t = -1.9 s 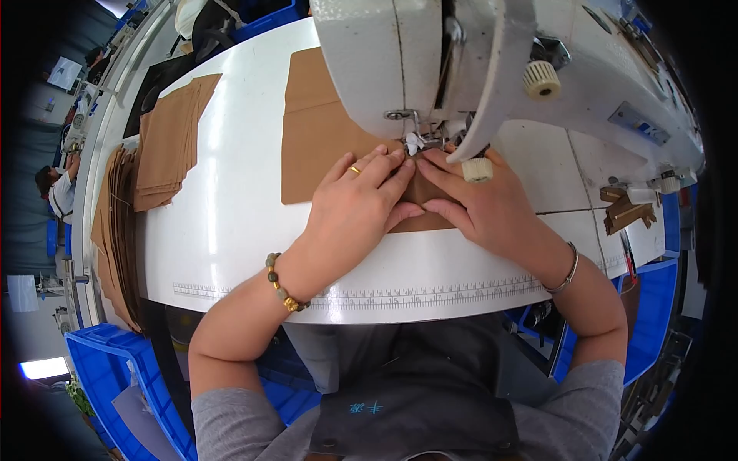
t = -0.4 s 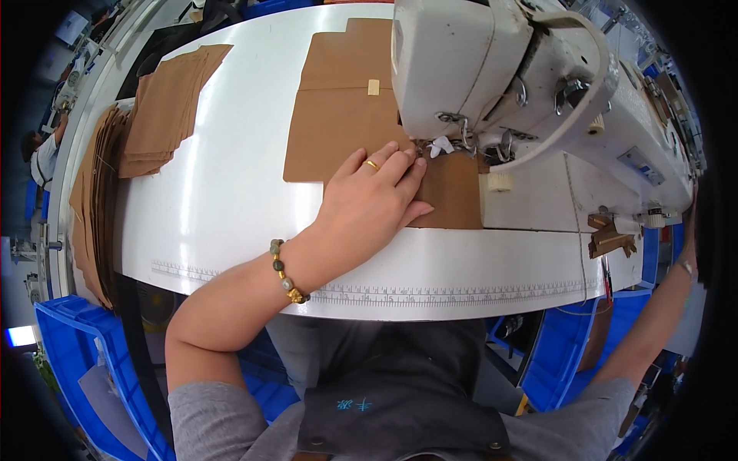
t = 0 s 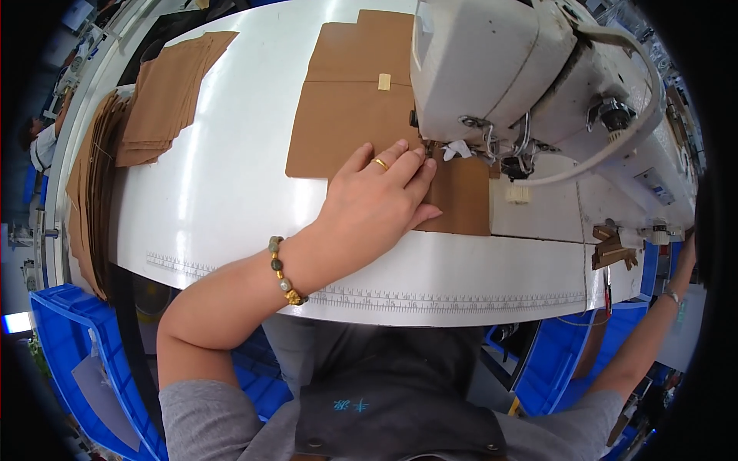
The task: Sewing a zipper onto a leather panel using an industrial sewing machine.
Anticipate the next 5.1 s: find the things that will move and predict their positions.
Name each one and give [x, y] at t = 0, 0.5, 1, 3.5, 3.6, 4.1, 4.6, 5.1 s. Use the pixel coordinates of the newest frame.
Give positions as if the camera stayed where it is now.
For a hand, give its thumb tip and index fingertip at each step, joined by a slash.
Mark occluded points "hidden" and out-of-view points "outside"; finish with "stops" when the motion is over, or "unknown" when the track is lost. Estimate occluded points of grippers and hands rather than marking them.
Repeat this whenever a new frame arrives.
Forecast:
brown leather panel with gold zipper: [390, 124] [391, 124] [391, 126] [525, 199] [521, 195] [487, 183] [483, 173] [474, 170]
left hand: [428, 210]/[429, 166] [430, 209]/[431, 166] [461, 237]/[470, 191] [463, 218]/[494, 184] [458, 219]/[493, 183] [421, 213]/[448, 180] [405, 197]/[442, 190] [395, 209]/[420, 178]
right hand: [698, 223]/[694, 211] [699, 218]/[696, 206] [681, 230]/[680, 217] [458, 280]/[462, 254] [464, 241]/[470, 218] [552, 324]/[562, 288] [477, 226]/[466, 190] [452, 242]/[467, 184]

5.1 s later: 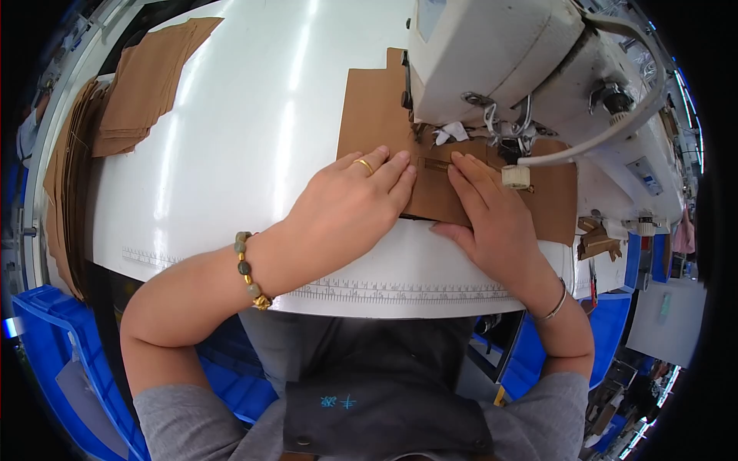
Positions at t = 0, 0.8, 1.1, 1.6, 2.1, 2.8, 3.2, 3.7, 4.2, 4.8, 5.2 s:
brown leather panel with gold zipper: [461, 159] [448, 144] [448, 143] [445, 140] [447, 137] [475, 161] [475, 162] [476, 158] [477, 157] [479, 156] [486, 191]
left hand: [380, 198]/[406, 166] [389, 182]/[410, 152] [394, 181]/[412, 148] [401, 187]/[413, 155] [397, 185]/[410, 154] [398, 196]/[400, 160] [397, 193]/[401, 159] [399, 189]/[403, 152] [400, 183]/[404, 149] [399, 180]/[404, 148] [388, 180]/[392, 150]

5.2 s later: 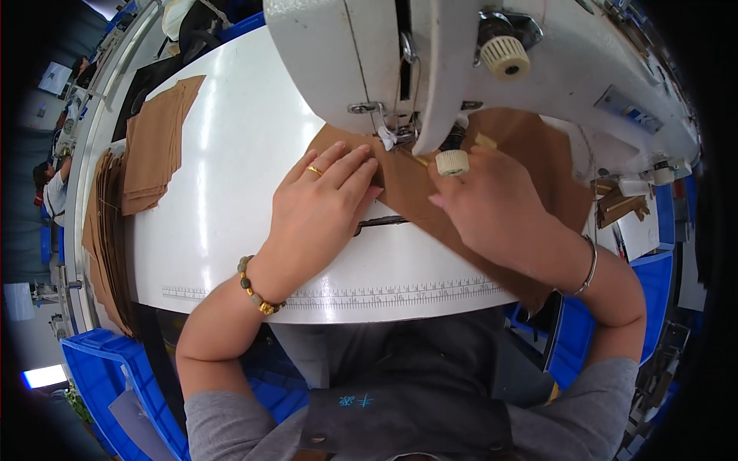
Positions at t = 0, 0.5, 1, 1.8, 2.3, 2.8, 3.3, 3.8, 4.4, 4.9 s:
brown leather panel with gold zipper: [473, 179] [440, 239] [442, 240] [440, 238] [440, 233] [442, 230] [447, 232] [450, 225] [450, 227] [467, 219]
left hand: [374, 190]/[370, 161] [376, 212]/[380, 167] [388, 231]/[384, 173] [394, 241]/[389, 173] [395, 236]/[387, 171] [342, 239]/[349, 198] [376, 314]/[382, 300] [393, 310]/[404, 294] [401, 317]/[408, 294] [412, 318]/[412, 296]
right hand: [434, 201]/[447, 184] [407, 233]/[409, 177] [408, 235]/[407, 177] [414, 248]/[410, 170] [414, 245]/[412, 164] [418, 345]/[397, 304] [434, 345]/[421, 315] [459, 343]/[441, 317] [588, 230]/[575, 200] [530, 288]/[514, 267]

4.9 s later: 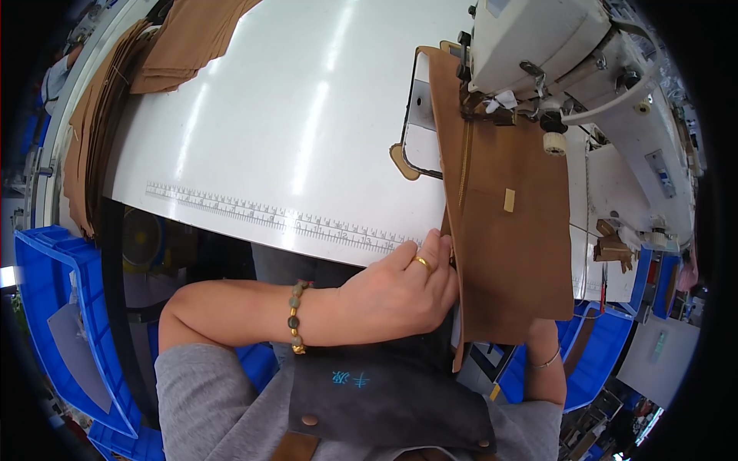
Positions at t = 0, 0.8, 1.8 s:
brown leather panel with gold zipper: [498, 207] [490, 213] [477, 206]
left hand: [431, 283]/[436, 261] [405, 284]/[432, 259] [410, 251]/[431, 181]
right hand: [528, 290]/[517, 268] [539, 195]/[544, 167] [423, 310]/[436, 261]

